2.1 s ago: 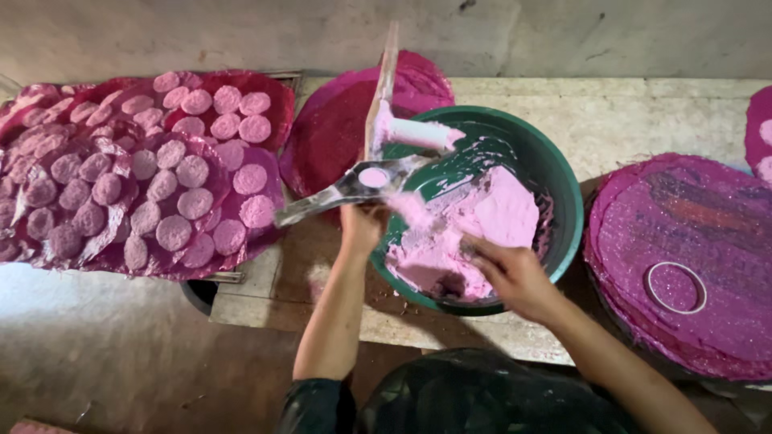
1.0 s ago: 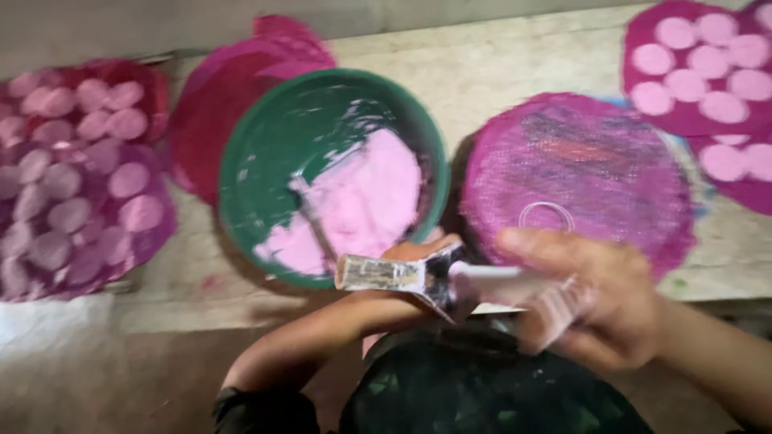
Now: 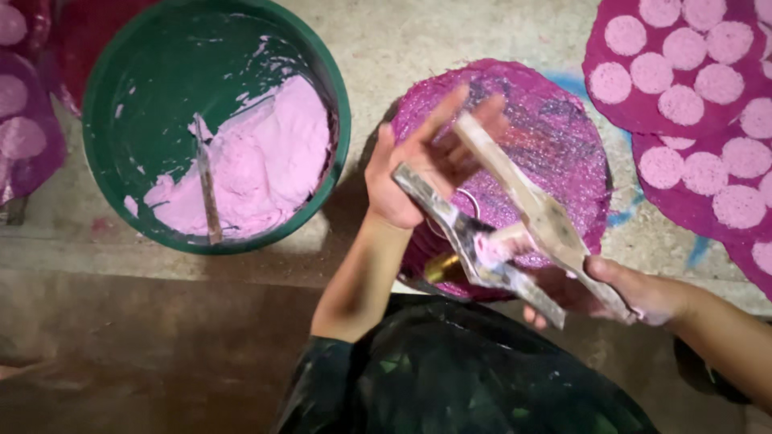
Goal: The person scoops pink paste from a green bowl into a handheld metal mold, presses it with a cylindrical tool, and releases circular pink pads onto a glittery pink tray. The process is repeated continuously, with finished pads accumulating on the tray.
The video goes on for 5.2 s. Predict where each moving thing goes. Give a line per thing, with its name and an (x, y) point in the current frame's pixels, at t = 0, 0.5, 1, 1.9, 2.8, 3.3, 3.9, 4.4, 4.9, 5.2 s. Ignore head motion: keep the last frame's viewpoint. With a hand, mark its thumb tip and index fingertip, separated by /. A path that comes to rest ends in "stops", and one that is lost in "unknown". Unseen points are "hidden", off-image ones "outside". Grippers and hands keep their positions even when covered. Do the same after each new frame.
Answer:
metal press mold with brass barrel: (476, 251) (486, 217) (467, 219) (467, 192) (565, 173) (617, 191) (607, 190) (600, 186) (575, 189) (487, 223)
two-handled plunger with white cylinder: (549, 227) (530, 191) (495, 195) (503, 176) (634, 187) (690, 219) (677, 214) (669, 205) (641, 202) (535, 206)
white ring: (454, 212) (454, 212) (454, 212) (454, 212) (460, 212) (468, 167) (468, 167) (468, 167) (455, 199) (452, 201)
round glittery pink tray: (497, 175) (497, 175) (497, 175) (497, 175) (497, 175) (502, 193) (520, 189) (509, 186) (512, 179) (512, 179)
left hand: (379, 135)/(459, 97) (398, 133)/(410, 111) (382, 131)/(394, 126) (387, 103)/(411, 106) (453, 259)/(462, 179) (409, 173)/(403, 122) (440, 216)/(430, 179) (419, 213)/(407, 192) (450, 237)/(460, 220) (401, 130)/(456, 118)
right hand: (599, 256)/(528, 275) (575, 211)/(567, 233) (534, 209)/(536, 241) (533, 194)/(536, 241) (662, 234)/(578, 197) (713, 263)/(594, 245) (695, 254)/(585, 236) (688, 254)/(594, 242) (675, 250)/(571, 231) (568, 229)/(537, 268)

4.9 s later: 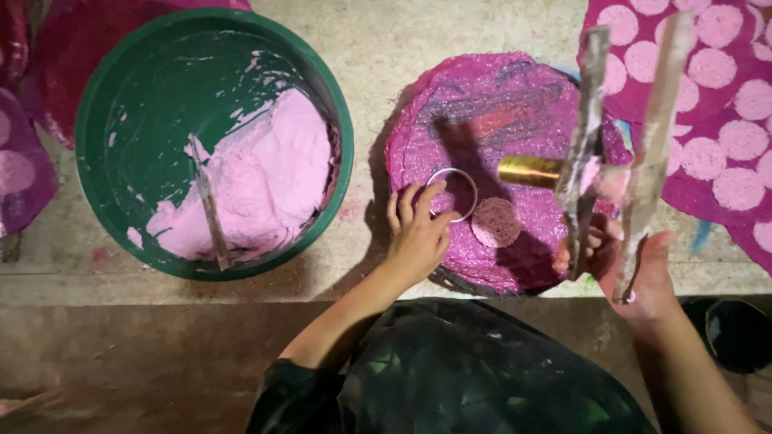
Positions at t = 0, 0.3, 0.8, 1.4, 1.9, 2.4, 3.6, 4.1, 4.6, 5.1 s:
metal press mold with brass barrel: (574, 177) (485, 217) (443, 190) (444, 172) (454, 175) (449, 162) (626, 207) (645, 213) (655, 207) (505, 363)
two-handled plunger with white cylinder: (643, 187) (534, 195) (473, 166) (469, 155) (477, 155) (489, 161) (660, 221) (681, 231) (690, 225) outside
white ring: (451, 195) (449, 196) (449, 196) (449, 196) (449, 196) (449, 196) (463, 187) (456, 188) (465, 147) (458, 98)
left hand: (449, 232)/(458, 215) (391, 129)/(448, 112) (339, 98)/(371, 113) (351, 83)/(375, 105) (364, 92)/(384, 109) (394, 114)/(413, 107) (435, 213)/(449, 182) (456, 225)/(452, 155) (474, 187)/(465, 104) (518, 396)/(544, 359)
right hand: (680, 235)/(572, 219) (569, 218)/(540, 259) (503, 176)/(518, 216) (500, 169)/(504, 175) (509, 163)/(522, 189) (521, 172)/(518, 188) (676, 262)/(609, 239) (695, 275)/(624, 239) (682, 266)/(619, 244) (661, 423)/(696, 350)

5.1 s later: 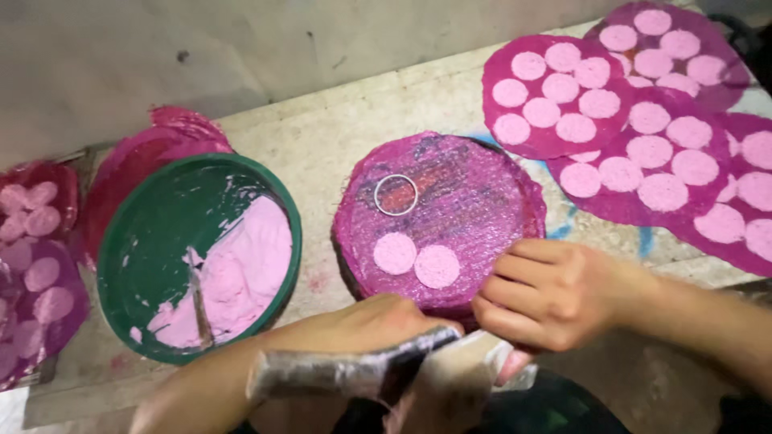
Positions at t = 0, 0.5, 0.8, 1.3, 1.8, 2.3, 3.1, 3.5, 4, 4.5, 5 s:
metal press mold with brass barrel: (392, 365) (273, 384) (174, 357) (61, 353) (83, 314) (98, 311) (92, 308) (82, 310) (81, 308) (102, 316) (61, 315)
two-handled plunger with white cylinder: (456, 383) (429, 413) (230, 289) (23, 293) (48, 261) (64, 257) (63, 253) (50, 255) (50, 254) (96, 264) (49, 265)
long thin spatula: (199, 304) (199, 304) (199, 304) (170, 280) (204, 258) (200, 327) (195, 323) (183, 311) (190, 228) (151, 247) (69, 279)
left hand: (406, 392)/(424, 357) (332, 376)/(342, 368) (181, 342)/(187, 326) (97, 331)/(87, 325) (108, 293)/(108, 288) (127, 294)/(124, 288) (121, 293)/(116, 285) (108, 294)/(105, 286) (108, 292)/(104, 286) (121, 301)/(84, 271) (84, 299)/(71, 285)
right hand: (479, 371)/(472, 303) (473, 430)/(486, 380) (252, 225)/(226, 225) (193, 314)/(208, 296) (222, 267)/(214, 262) (223, 327)/(195, 322) (228, 321)/(191, 314) (212, 309)/(176, 311) (215, 223)/(205, 219) (170, 245)/(155, 242) (113, 291)/(76, 266)

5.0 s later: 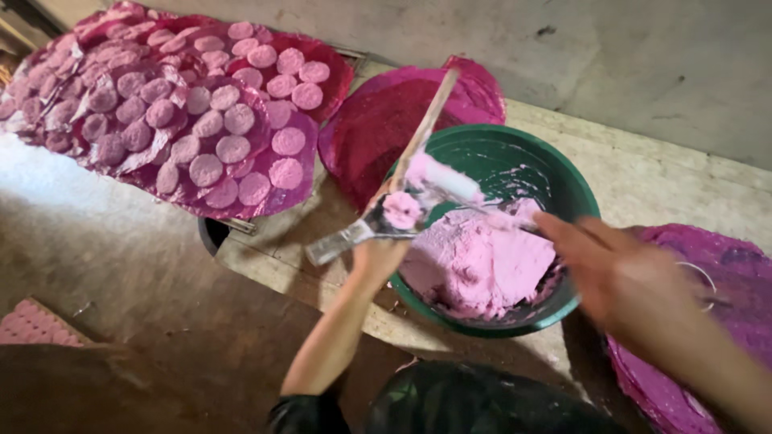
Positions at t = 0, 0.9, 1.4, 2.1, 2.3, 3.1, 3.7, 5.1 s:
metal press mold with brass barrel: (396, 215) (418, 222) (443, 242) (427, 244) (357, 201) (670, 379) outside outside
two-handled plunger with white cylinder: (419, 169) (422, 151) (481, 198) (468, 209) (378, 151) outside outside outside
long thin spatula: (531, 225) (503, 250) (510, 253) (559, 277) (530, 243) (603, 252) stops
white ring: (690, 287) (690, 287) (690, 287) (690, 287) (690, 287) (690, 287) (690, 287) (666, 330)
left hand: (423, 215)/(418, 196) (438, 226)/(427, 192) (449, 237)/(444, 200) (437, 249)/(441, 203) (374, 206)/(367, 191) outside/(715, 406) outside (634, 370)/(653, 355)
right hand: (563, 262)/(526, 212) (523, 282)/(505, 249) (524, 260)/(514, 258) (487, 274)/(484, 258) (579, 281)/(563, 254) outside outside outside

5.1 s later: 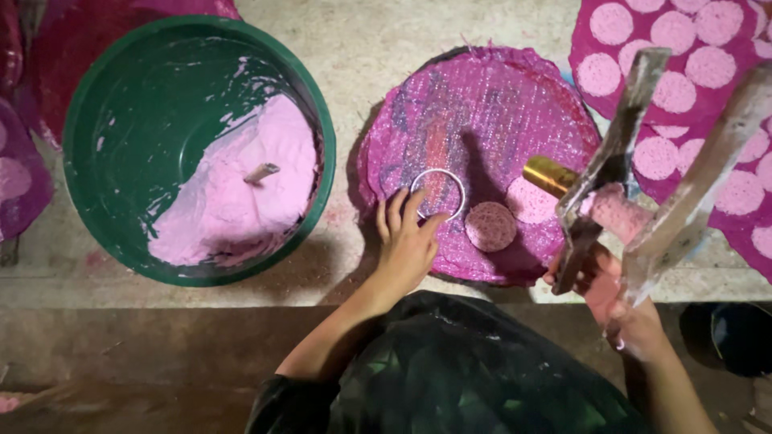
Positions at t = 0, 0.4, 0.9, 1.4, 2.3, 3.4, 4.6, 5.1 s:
metal press mold with brass barrel: (585, 205) (472, 237) (453, 206) (457, 199) (446, 182) (604, 170) (440, 159) (426, 153)
two-handled plunger with white cylinder: (657, 241) (544, 225) (493, 180) (491, 178) (480, 168) (663, 189) (464, 135) (447, 130)
white ring: (437, 195) (437, 211) (437, 211) (437, 211) (437, 211) (448, 170) (438, 166) (438, 166)
left hand: (434, 241)/(445, 219) (375, 179)/(383, 152) (358, 114)/(379, 116) (366, 120)/(389, 119) (370, 93)/(389, 98) (449, 203)/(434, 132) (363, 88)/(373, 101) (353, 69)/(363, 85)
right hand: (614, 307)/(568, 240) (581, 267)/(511, 279) (539, 197)/(536, 236) (517, 195)/(535, 229) (517, 185)/(520, 226) (690, 236)/(588, 205) (490, 144)/(512, 176) (479, 143)/(489, 164)

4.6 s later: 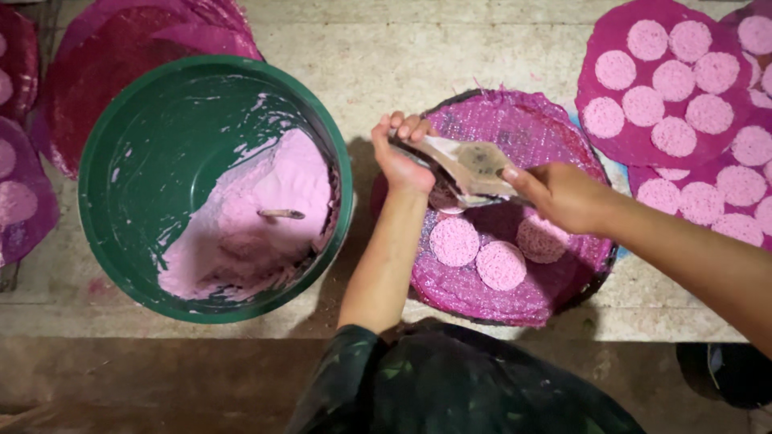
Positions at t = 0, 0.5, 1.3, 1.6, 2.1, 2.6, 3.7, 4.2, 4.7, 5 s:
metal press mold with brass barrel: (456, 184) (443, 178) (459, 154) (475, 148) (564, 147) (633, 188) (537, 346) outside (193, 324) (184, 286)
two-handled plunger with white cylinder: (479, 163) (463, 158) (484, 137) (499, 132) (591, 151) (662, 197) (641, 383) outside (254, 302) (234, 215)
white ring: (448, 195) (448, 195) (448, 195) (448, 195) (464, 180) (465, 178) (474, 101) stops
left hand: (385, 116)/(394, 128) (377, 98)/(385, 113) (395, 72)/(407, 85) (432, 148)/(437, 137) (438, 204)/(453, 178) (478, 203)/(458, 142) (581, 355)/(592, 334) outside (229, 350)/(242, 330) (213, 316)/(224, 306)
right hand: (505, 172)/(524, 203) (494, 171)/(501, 191) (516, 150)/(518, 168) (535, 149)/(535, 182) (614, 189)/(572, 202) (676, 234)/(618, 224) (684, 433)/(701, 360) outside (294, 225)/(258, 236) (165, 314)/(117, 328)

